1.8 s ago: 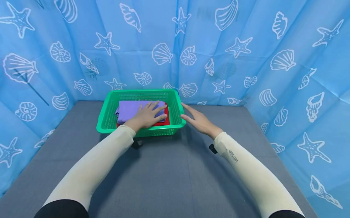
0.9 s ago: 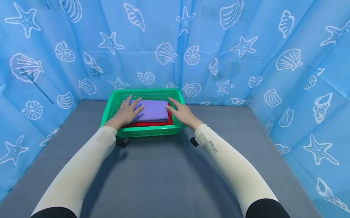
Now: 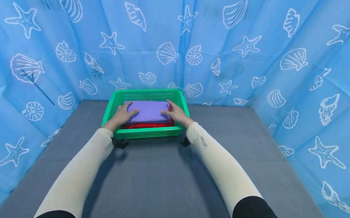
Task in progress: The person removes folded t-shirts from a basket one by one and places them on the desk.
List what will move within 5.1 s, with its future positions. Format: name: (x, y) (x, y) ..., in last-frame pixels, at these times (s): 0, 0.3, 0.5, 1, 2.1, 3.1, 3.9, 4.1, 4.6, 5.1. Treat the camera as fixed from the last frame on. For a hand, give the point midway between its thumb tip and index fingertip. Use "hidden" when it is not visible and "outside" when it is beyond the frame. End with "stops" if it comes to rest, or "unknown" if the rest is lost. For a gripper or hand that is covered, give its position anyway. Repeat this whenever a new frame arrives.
folded purple t-shirt: (147, 112) (147, 112) (147, 112) (147, 112) (147, 111) (147, 109) (147, 107) (148, 107) (152, 105) (159, 104)
left hand: (138, 105) (138, 106) (138, 106) (138, 107) (140, 106) (139, 106) (139, 104) (140, 103) (144, 102) (151, 101)
right hand: (167, 105) (168, 106) (167, 108) (166, 109) (164, 108) (165, 106) (167, 104) (168, 103) (172, 101) (180, 100)

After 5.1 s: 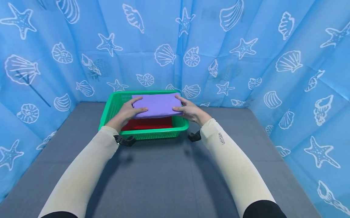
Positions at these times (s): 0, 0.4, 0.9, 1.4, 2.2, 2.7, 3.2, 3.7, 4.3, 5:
folded purple t-shirt: (157, 105) (162, 104) (170, 104) (177, 105) (187, 106) (191, 106) (195, 107) (202, 106) (210, 106) (220, 111)
left hand: (149, 102) (154, 101) (161, 101) (168, 102) (177, 102) (182, 102) (187, 102) (192, 101) (201, 102) (210, 108)
right hand: (178, 101) (183, 101) (191, 102) (199, 103) (208, 105) (213, 105) (217, 106) (223, 106) (232, 107) (241, 111)

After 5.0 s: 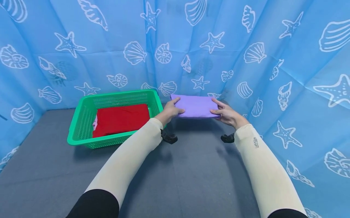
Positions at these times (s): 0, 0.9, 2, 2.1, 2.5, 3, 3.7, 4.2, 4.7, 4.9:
folded purple t-shirt: (195, 107) (198, 116) (197, 119) stops
left hand: (185, 104) (187, 114) (187, 116) (187, 117) (186, 117) (186, 117) (189, 114) (171, 110) (146, 106) (142, 106)
right hand: (215, 104) (217, 115) (217, 120) (217, 120) (217, 120) (218, 115) (200, 108) (186, 109) (167, 107) (158, 106)

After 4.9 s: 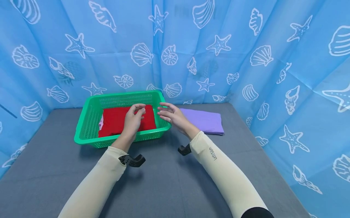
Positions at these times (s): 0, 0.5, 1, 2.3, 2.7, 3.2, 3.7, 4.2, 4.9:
folded red t-shirt: (127, 121) (127, 121) (127, 121) (127, 120) (128, 120) (128, 120) (128, 118) (127, 116) (126, 113)
left hand: (148, 107) (133, 107) (121, 110) (118, 114) (118, 115) (121, 115) (120, 113) (118, 109) (116, 107)
right hand: (164, 107) (152, 110) (151, 113) (151, 114) (151, 115) (150, 114) (150, 112) (150, 109) (149, 106)

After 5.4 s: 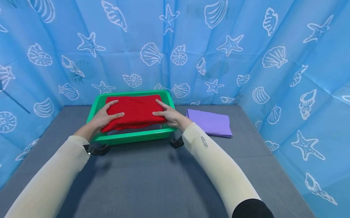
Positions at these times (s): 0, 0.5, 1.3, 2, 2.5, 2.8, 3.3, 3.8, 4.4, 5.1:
folded red t-shirt: (134, 112) (135, 114) (141, 117) (152, 121) (161, 123) (166, 125) (175, 129) (180, 132) (187, 136) (197, 139)
left hand: (123, 107) (123, 108) (128, 112) (138, 115) (147, 118) (151, 120) (160, 124) (165, 126) (172, 129) (181, 131)
right hand: (158, 106) (160, 107) (168, 111) (178, 114) (187, 118) (192, 121) (202, 126) (207, 129) (215, 133) (225, 137)

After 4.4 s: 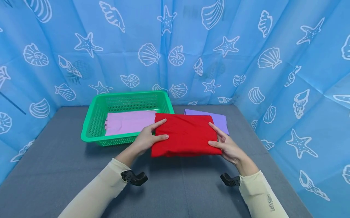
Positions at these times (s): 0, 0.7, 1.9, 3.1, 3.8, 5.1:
folded red t-shirt: (185, 135) (195, 138) (210, 146) (221, 151) (227, 154) (234, 155)
left hand: (170, 128) (179, 130) (194, 140) (205, 145) (211, 148) (218, 148)
right hand: (213, 132) (223, 136) (237, 146) (246, 151) (251, 152) (259, 152)

